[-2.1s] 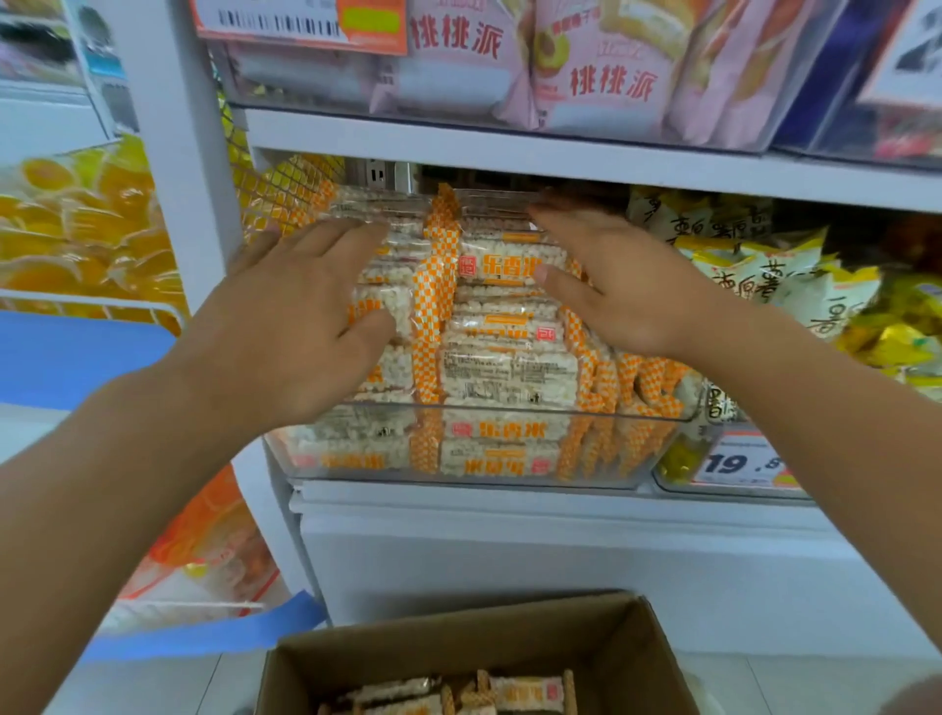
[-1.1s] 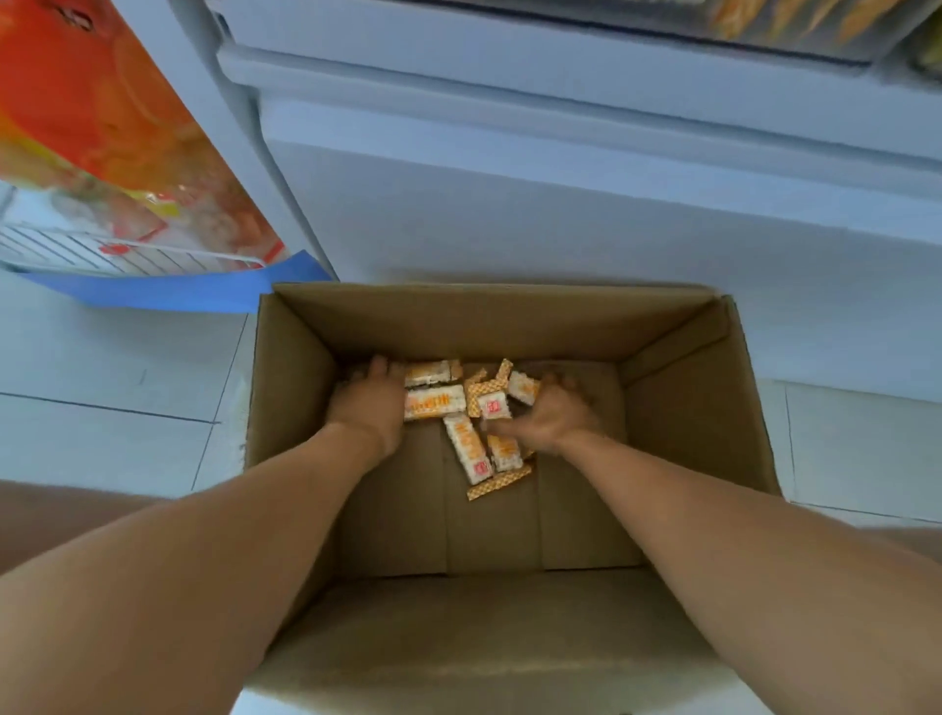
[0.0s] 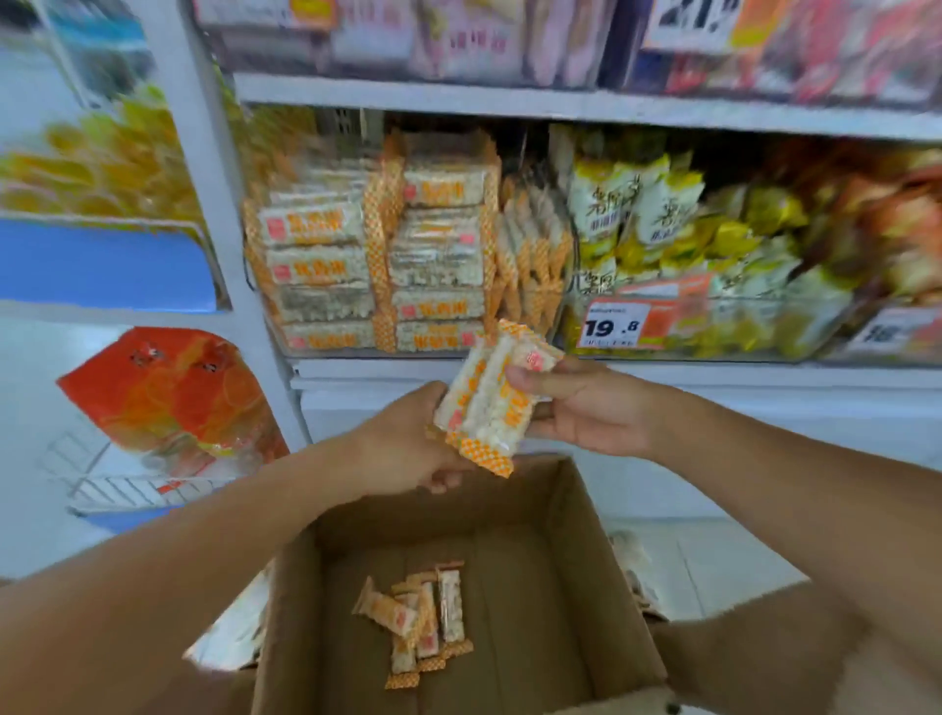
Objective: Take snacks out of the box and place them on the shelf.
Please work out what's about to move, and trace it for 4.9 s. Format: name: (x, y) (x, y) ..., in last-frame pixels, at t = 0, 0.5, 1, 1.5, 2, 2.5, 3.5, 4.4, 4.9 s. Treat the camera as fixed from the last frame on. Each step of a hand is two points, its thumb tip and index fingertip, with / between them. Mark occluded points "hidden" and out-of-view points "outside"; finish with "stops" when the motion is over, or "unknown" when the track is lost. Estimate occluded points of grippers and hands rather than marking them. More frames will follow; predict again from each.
bunch of orange-and-white rice bars: (493, 395) (481, 279) (477, 252) (476, 189) (454, 206) (443, 209) hidden hidden (451, 196)
bunch of orange-and-white rice bars: (439, 612) (439, 612) (439, 612) (439, 612) (439, 612) (439, 612) (439, 612) (468, 552) (492, 348)
pair of orange-and-white rice bars: (395, 619) (395, 619) (395, 619) (395, 619) (395, 619) (395, 619) (395, 619) (432, 548) (446, 333)
left hand: (479, 460)/(471, 420) (490, 283)/(478, 297) (477, 235)/(464, 204) (353, 224)/(357, 166) (336, 227)/(355, 179) (350, 225)/(354, 173) (366, 577)/(342, 570) (445, 536)/(445, 536) (508, 287)/(462, 288)
right hand: (510, 372)/(487, 365) (508, 236)/(500, 211) (500, 231)/(489, 202) (475, 184)/(499, 162) (452, 218)/(461, 147) (423, 207)/(424, 175) (444, 571)/(462, 559) (436, 518)/(427, 539) (442, 364)/(441, 308)

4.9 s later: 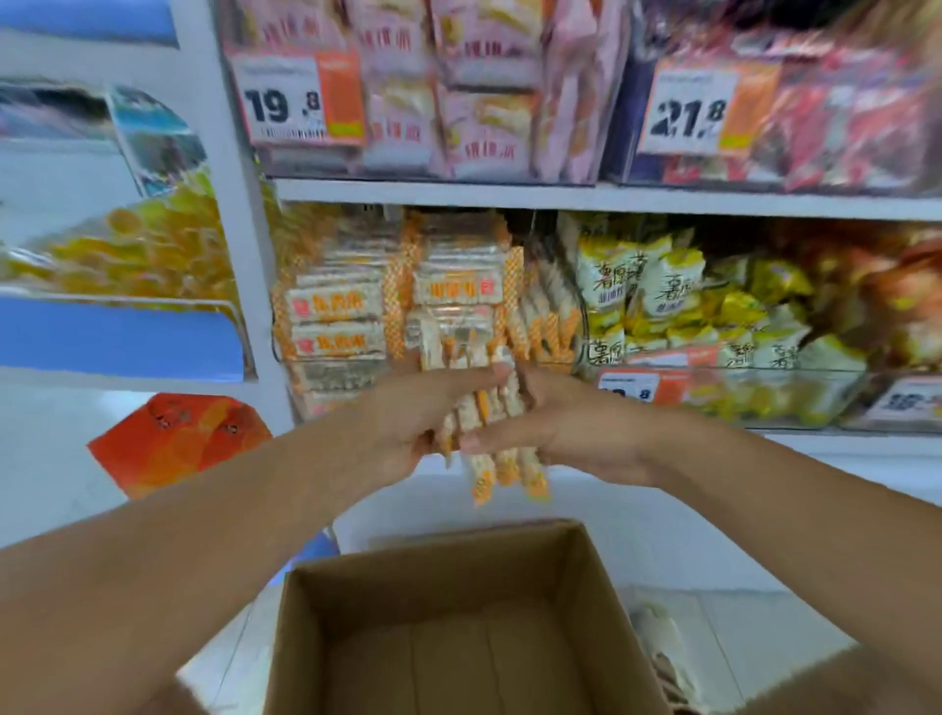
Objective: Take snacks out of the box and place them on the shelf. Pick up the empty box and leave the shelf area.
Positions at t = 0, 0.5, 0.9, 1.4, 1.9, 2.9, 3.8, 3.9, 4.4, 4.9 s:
brown cardboard box: (456, 634) (456, 634) (456, 634) (456, 634) (456, 634) (456, 634) (456, 634) (456, 634) (456, 634) (455, 699)
bunch of orange-and-white rice bars: (505, 420) (493, 318) (484, 273) (456, 299) (464, 299) (464, 299) (464, 299) (464, 299) (464, 299) hidden
pair of orange-and-white rice bars: (459, 413) (443, 342) (380, 293) (344, 296) (402, 284) (570, 266) (541, 288) (539, 286) (539, 309) hidden
left hand: (519, 365)/(475, 360) (480, 301)/(471, 299) (419, 264)/(402, 267) (384, 271)/(370, 271) (407, 221)/(409, 256) (458, 311)/(459, 267) (454, 319)/(460, 271) (455, 315)/(460, 268) (456, 404)/(405, 436) (315, 677)/(252, 693)
right hand: (455, 444)/(454, 386) (506, 338)/(496, 303) (510, 281)/(493, 241) (471, 304)/(459, 271) (454, 291)/(466, 253) (582, 284)/(580, 257) (537, 300)/(541, 261) (536, 297)/(542, 253) (473, 444)/(510, 475) outside

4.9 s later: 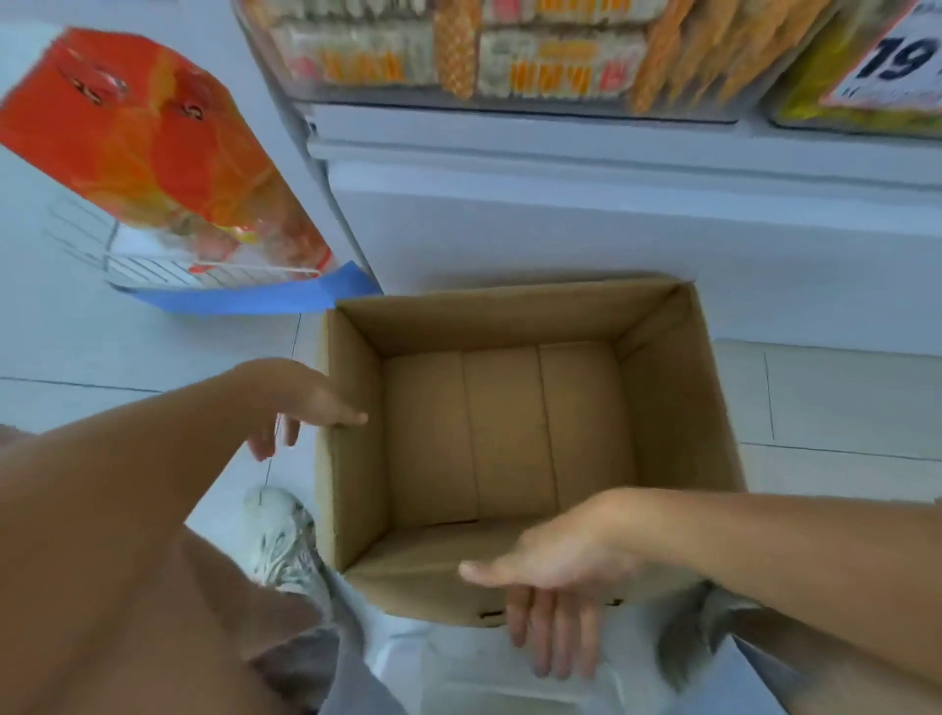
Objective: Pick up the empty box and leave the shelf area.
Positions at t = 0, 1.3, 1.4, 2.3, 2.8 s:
brown cardboard box: (515, 442) outside hidden hidden outside

